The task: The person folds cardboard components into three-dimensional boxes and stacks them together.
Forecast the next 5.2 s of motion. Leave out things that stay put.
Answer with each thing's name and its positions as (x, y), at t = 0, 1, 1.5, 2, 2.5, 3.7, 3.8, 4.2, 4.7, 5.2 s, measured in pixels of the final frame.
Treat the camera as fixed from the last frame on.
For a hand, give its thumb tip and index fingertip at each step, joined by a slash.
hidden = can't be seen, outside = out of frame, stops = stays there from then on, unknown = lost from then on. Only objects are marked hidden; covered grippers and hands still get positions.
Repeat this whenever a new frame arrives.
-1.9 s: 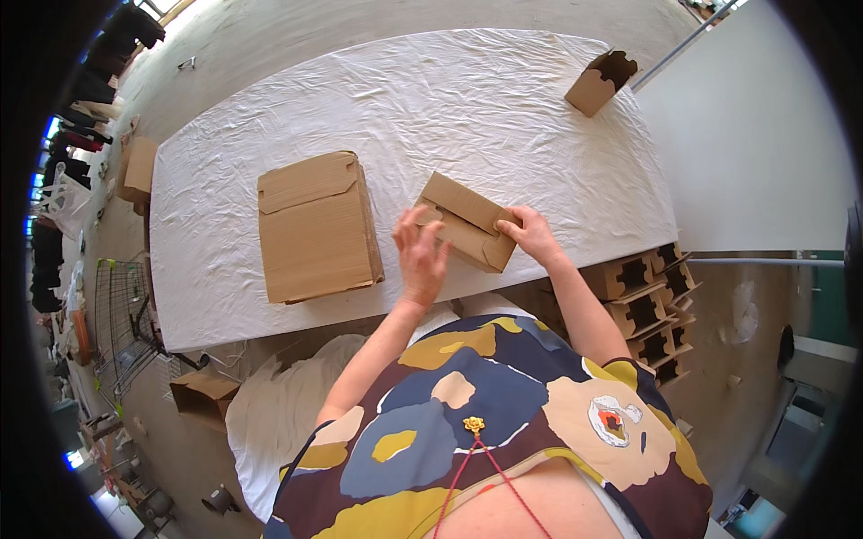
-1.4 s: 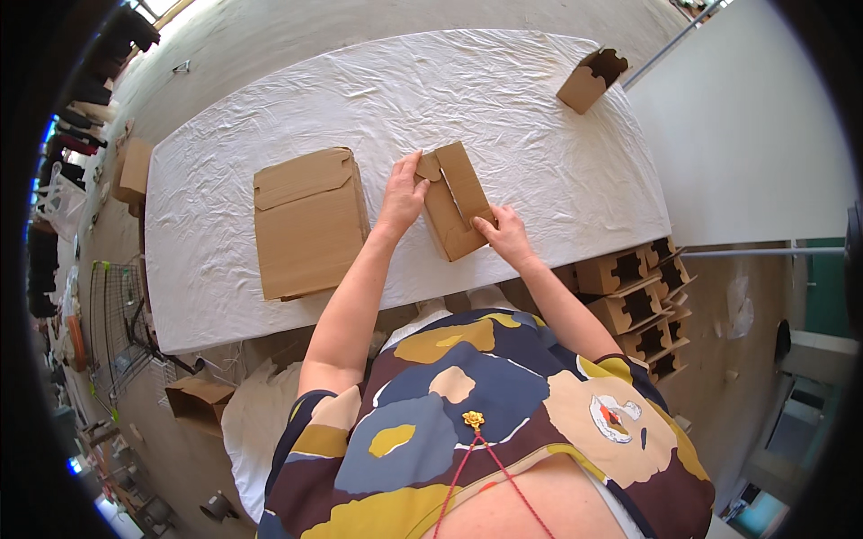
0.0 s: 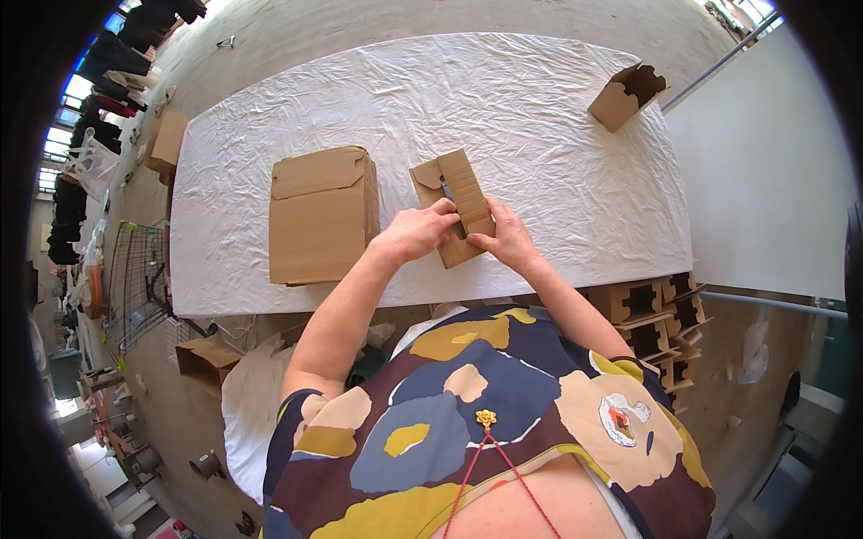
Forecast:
brown cardboard box with folded end flaps: (453, 206) (444, 206) (443, 208) (437, 210) (438, 214) (439, 215) (434, 215) (465, 246) (479, 247) (463, 204)
left hand: (444, 235)/(456, 222) (442, 249)/(460, 234) (444, 242)/(451, 235) (445, 244)/(452, 239) (437, 252)/(442, 241) (418, 199)/(398, 173) (413, 196)/(397, 176) (430, 224)/(431, 206) (457, 239)/(446, 204) (443, 223)/(430, 203)
right hand: (471, 238)/(485, 195) (463, 258)/(465, 242) (460, 248)/(463, 234) (462, 246)/(466, 239) (470, 243)/(478, 243) (450, 237)/(457, 196) (451, 234)/(457, 197) (512, 228)/(509, 241) (508, 208)/(491, 212) (506, 244)/(498, 227)

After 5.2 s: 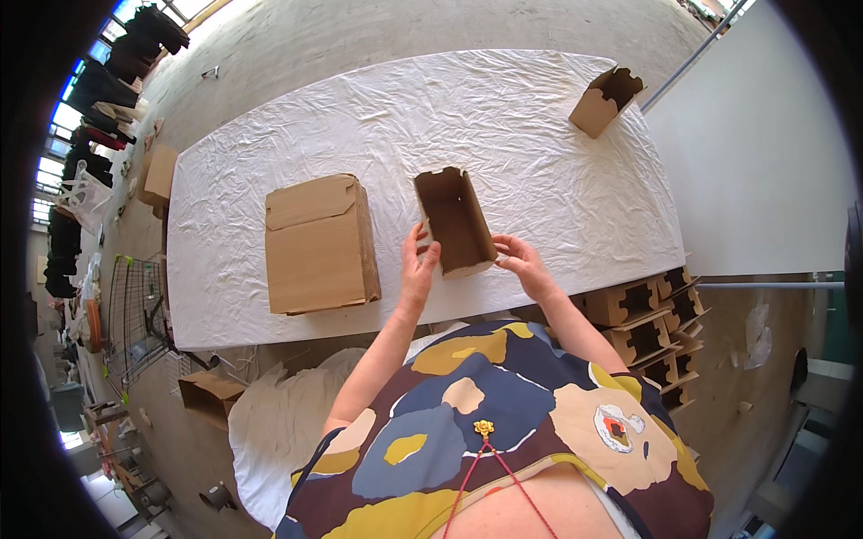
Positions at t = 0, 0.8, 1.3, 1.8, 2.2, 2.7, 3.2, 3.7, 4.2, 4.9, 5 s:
left hand: (436, 243)/(422, 224) (424, 207)/(420, 171) (423, 206)/(432, 197) (441, 210)/(445, 191) (430, 209)/(408, 191) (466, 238)/(447, 194) (450, 252)/(443, 194) (442, 241)/(443, 200) (446, 240)/(446, 199) (436, 218)/(421, 195) (440, 220)/(424, 195)
right hand: (500, 258)/(490, 242) (466, 243)/(472, 205) (468, 261)/(477, 219) (477, 252)/(486, 218) (474, 241)/(477, 204) (490, 235)/(485, 203) (483, 235)/(481, 204) (475, 243)/(474, 206) (465, 221)/(468, 190) stops

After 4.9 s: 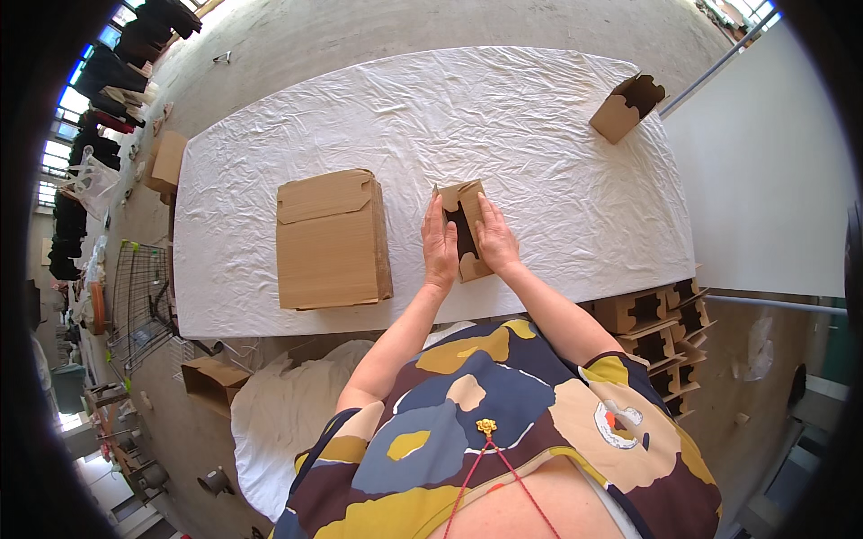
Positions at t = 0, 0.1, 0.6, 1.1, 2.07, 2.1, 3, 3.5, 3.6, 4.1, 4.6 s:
brown cardboard box with folded end flaps: (464, 230) (464, 230) (468, 229) (462, 232) (641, 173) (644, 171) (629, 142) (634, 127) (632, 126) (631, 109) (632, 110)
brown cardboard box with upright flaps: (627, 108) (627, 108) (627, 108) (627, 108) (627, 108) (627, 108) (622, 97) (621, 82) (620, 79) (610, 69) (610, 69)
left hand: (453, 221)/(439, 196) (457, 222)/(442, 196) (480, 232)/(463, 204) (466, 229)/(455, 199) (650, 176)/(658, 146) (654, 172)/(661, 144) (613, 102)/(587, 87) (604, 78)/(593, 53) (604, 74)/(592, 49) (572, 115)/(560, 90) (581, 124)/(575, 101)
right hand: (478, 223)/(483, 195) (478, 225)/(483, 197) (483, 224)/(487, 196) (470, 231)/(483, 223) (644, 190)/(637, 186) (647, 187)/(641, 183) (634, 149)/(637, 165) (633, 132)/(643, 144) (629, 133)/(639, 143) (628, 114)/(640, 127) (619, 164)/(631, 150)

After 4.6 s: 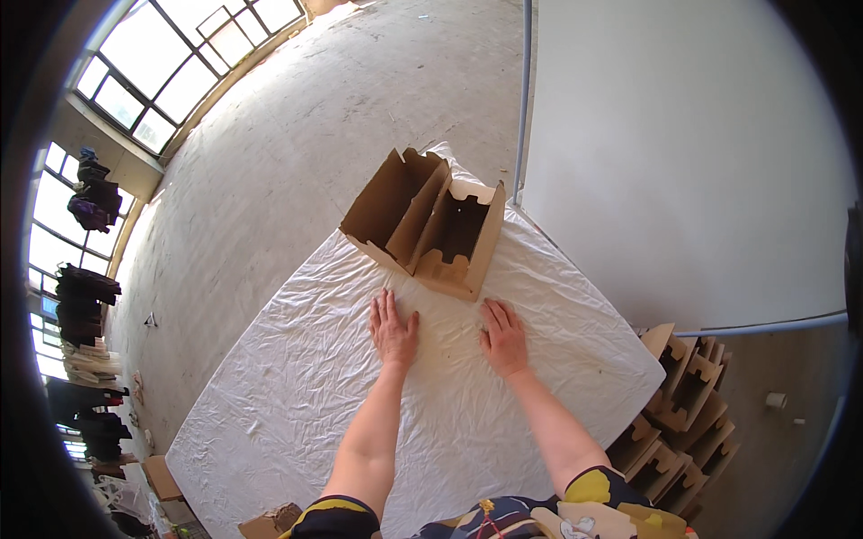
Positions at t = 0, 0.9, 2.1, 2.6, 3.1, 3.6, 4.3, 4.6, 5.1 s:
brown cardboard box with folded end flaps: (458, 236) (458, 236) (443, 211) (451, 202) (446, 213) stops
brown cardboard box with upright flaps: (394, 209) (403, 174) (400, 170) (404, 160) stops
brown cardboard box blank: (258, 530) (258, 530) (258, 530) (258, 530) (258, 530) (258, 530) (258, 530) outside outside
left hand: (412, 315)/(387, 291) (416, 222)/(380, 209) (456, 256)/(405, 245) (460, 248)/(411, 237) (449, 376)/(414, 353) outside/(293, 536) outside outside/(263, 536) outside
right hand: (485, 330)/(488, 304) (482, 332)/(483, 310) (483, 331)/(483, 308) (485, 329)/(485, 306) (494, 311)/(493, 289) (462, 398)/(455, 385) outside/(319, 538) outside/(326, 538) outside

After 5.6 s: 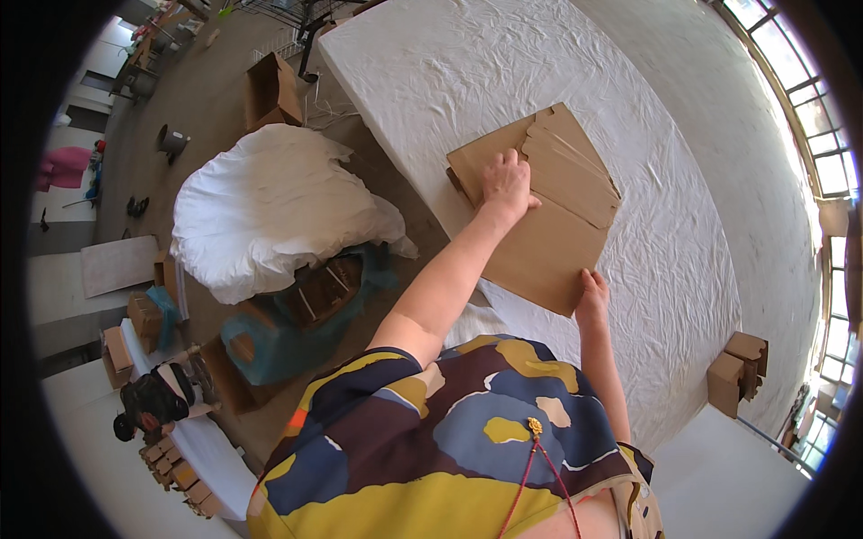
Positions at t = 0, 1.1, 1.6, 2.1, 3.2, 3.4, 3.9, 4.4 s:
brown cardboard box blank: (546, 216) (646, 248) (662, 313) (637, 326) (638, 309) (632, 301) stops
left hand: (535, 202)/(520, 174) (631, 294)/(664, 277) (625, 335)/(648, 325) (626, 302)/(662, 291) (631, 303)/(662, 291) (610, 337)/(627, 323) (611, 312)/(611, 308) (610, 325)/(623, 322)
right hand: (584, 268)/(578, 266) (588, 289)/(583, 277) (656, 324)/(651, 312) (641, 326)/(654, 310) (645, 325)/(649, 310) (643, 325)/(646, 310) (650, 317)/(636, 319) (658, 323)/(647, 316)

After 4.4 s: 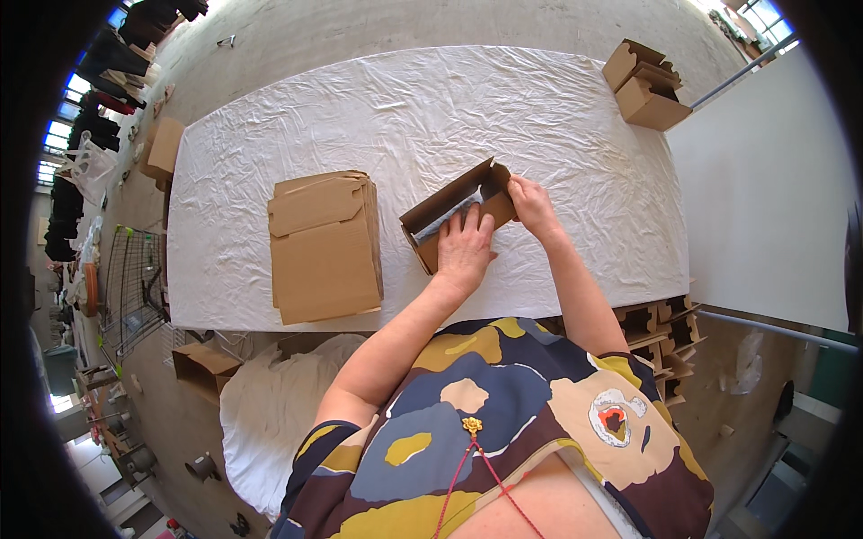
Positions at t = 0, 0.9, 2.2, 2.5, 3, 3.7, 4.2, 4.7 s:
brown cardboard box blank: (458, 214) (443, 197) (464, 200) (453, 199) (457, 200) (458, 204) (464, 203) (459, 208)
left hand: (482, 237)/(485, 221) (485, 259)/(482, 229) (458, 260)/(468, 239) (469, 274)/(460, 241) (480, 257)/(475, 248) (455, 237)/(445, 235) (441, 220)/(437, 191) (438, 215)/(398, 186)
right hand: (511, 179)/(503, 186) (497, 200)/(500, 198) (495, 236)/(499, 232) (474, 243)/(483, 238) (490, 161)/(500, 145) (503, 172)/(502, 173) (508, 173)/(508, 182) (505, 192)/(508, 194)

